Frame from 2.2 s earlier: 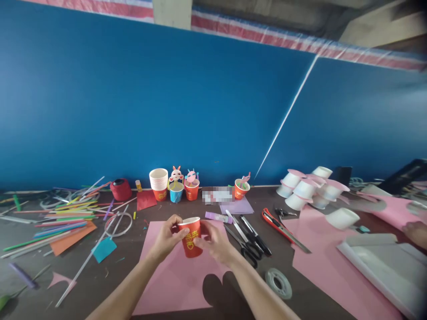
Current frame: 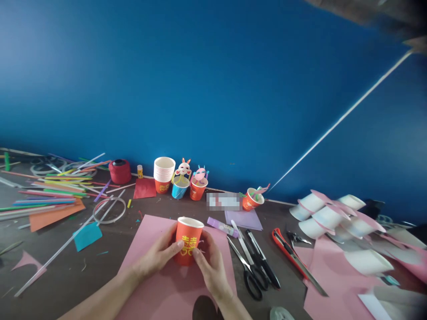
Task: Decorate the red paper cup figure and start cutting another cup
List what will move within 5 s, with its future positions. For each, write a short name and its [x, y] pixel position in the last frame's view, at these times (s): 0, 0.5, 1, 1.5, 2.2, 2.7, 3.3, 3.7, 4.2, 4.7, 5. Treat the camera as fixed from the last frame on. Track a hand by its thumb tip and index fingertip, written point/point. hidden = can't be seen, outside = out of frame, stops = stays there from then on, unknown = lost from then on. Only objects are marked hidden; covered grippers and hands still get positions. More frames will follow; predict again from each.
red paper cup with gold print: [188, 240] [190, 239] [187, 241] [186, 239] [185, 242] [184, 242] [184, 243] [184, 247] [187, 251] [185, 247] [166, 221]
black-handled scissors: [248, 271] [248, 271] [248, 271] [248, 271] [248, 271] [248, 271] [249, 269] [248, 269] [249, 271] [265, 268] [219, 289]
left hand: [183, 239]/[189, 222] [190, 263]/[183, 220] [183, 248]/[183, 223] [181, 251]/[184, 222] [190, 259]/[186, 230] [188, 257]/[184, 227] [187, 258]/[185, 229] [190, 260]/[189, 231] [188, 264]/[191, 236] [187, 259]/[188, 231] [162, 220]/[168, 213]
right hand: [196, 247]/[196, 232] [197, 246]/[199, 231] [190, 253]/[197, 233] [188, 255]/[197, 232] [187, 259]/[195, 240] [187, 261]/[193, 242] [264, 284]/[260, 287] [260, 283]/[260, 277] [261, 285]/[258, 282] [276, 284]/[275, 276] [221, 309]/[222, 303]

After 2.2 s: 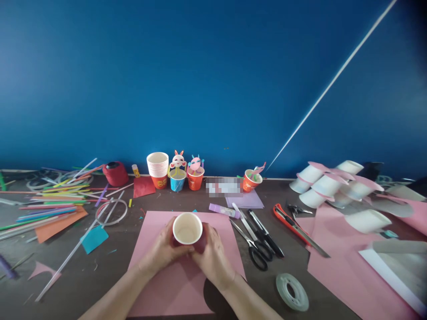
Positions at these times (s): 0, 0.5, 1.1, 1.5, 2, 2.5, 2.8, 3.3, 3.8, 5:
red paper cup with gold print: [187, 231] [188, 231] [187, 232] [186, 236] [189, 239] [187, 235] [166, 215] [161, 211] [158, 211] [154, 210]
black-handled scissors: [253, 245] [253, 245] [253, 246] [252, 246] [254, 248] [267, 242] [224, 268] [189, 260] [191, 257] [180, 258]
left hand: [194, 245]/[187, 220] [192, 244]/[186, 217] [192, 245]/[186, 219] [193, 246]/[189, 220] [192, 250]/[192, 224] [191, 246]/[188, 220] [162, 213]/[167, 207] [154, 207]/[167, 203] [153, 206]/[162, 202] [150, 205]/[157, 203]
right hand: [192, 246]/[197, 228] [192, 248]/[196, 229] [267, 257]/[264, 260] [265, 257]/[264, 251] [265, 259]/[263, 257] [278, 255]/[277, 248] [225, 285]/[227, 279] [188, 265]/[191, 271] [190, 261]/[193, 268] [185, 265]/[187, 270]

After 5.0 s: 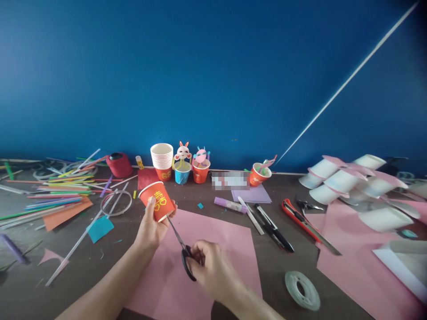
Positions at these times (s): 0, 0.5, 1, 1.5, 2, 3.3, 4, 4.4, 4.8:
red paper cup with gold print: [157, 202] [159, 201] [176, 212] [157, 201] [158, 202] hidden [153, 203] [160, 202] [158, 199]
black-handled scissors: [184, 250] [190, 246] [189, 237] [184, 245] [187, 248] [192, 244] [205, 235] [203, 223] [205, 219]
left hand: [154, 197]/[161, 195] [155, 197]/[162, 196] [173, 208]/[179, 207] [147, 195]/[162, 193] [149, 196]/[163, 195] unknown
right hand: [190, 257]/[192, 262] [196, 254]/[197, 258] [191, 236]/[190, 246] [185, 249]/[186, 258] [188, 251]/[192, 260] [199, 251]/[201, 254] [205, 240]/[211, 245] [209, 232]/[210, 228] [213, 228]/[211, 221]

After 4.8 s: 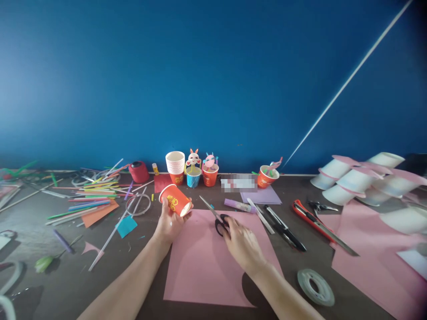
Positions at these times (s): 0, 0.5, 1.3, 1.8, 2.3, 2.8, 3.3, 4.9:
red paper cup with gold print: [175, 200] [179, 200] [181, 201] [183, 207] [183, 212] [182, 210] [187, 213] [189, 214]
black-handled scissors: [218, 218] [213, 222] [213, 222] [216, 222] [220, 221] [219, 220] [225, 219] [231, 229]
left hand: [167, 198]/[182, 196] [168, 198]/[186, 196] [172, 197]/[187, 196] [176, 200]/[190, 197] [183, 205]/[192, 204] [182, 204]/[191, 204] [185, 206]/[196, 206] [189, 207]/[197, 205]
right hand: [225, 227]/[223, 221] [213, 234]/[209, 231] [181, 287]/[176, 291] [228, 226]/[225, 222] [228, 225]/[225, 222] [225, 226]/[225, 225] [231, 224]/[232, 221] unknown

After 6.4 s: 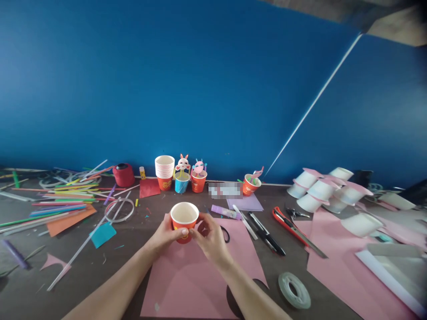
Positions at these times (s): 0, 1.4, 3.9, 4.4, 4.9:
right hand: [191, 228]/[192, 217] [188, 231]/[192, 221] [153, 276]/[153, 262] [160, 273]/[158, 262] [161, 276]/[160, 270]

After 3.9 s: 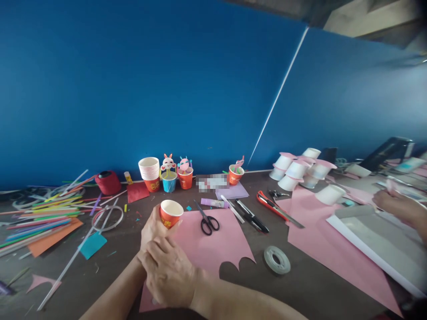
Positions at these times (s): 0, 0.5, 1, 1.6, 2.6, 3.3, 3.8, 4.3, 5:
red paper cup with gold print: hidden [174, 212] [168, 213] [162, 214] [161, 213] [158, 209] [167, 210] stops
black-handled scissors: [206, 220] [206, 220] [206, 220] [204, 219] [200, 213] [196, 216] [197, 215] [196, 218] [190, 226]
right hand: [146, 273]/[145, 261] [153, 269]/[150, 259] [154, 272]/[154, 267] [209, 216]/[213, 215] [204, 220]/[205, 219] [199, 216]/[199, 222] [201, 216]/[200, 220] [199, 219]/[199, 222] [192, 227]/[194, 229]

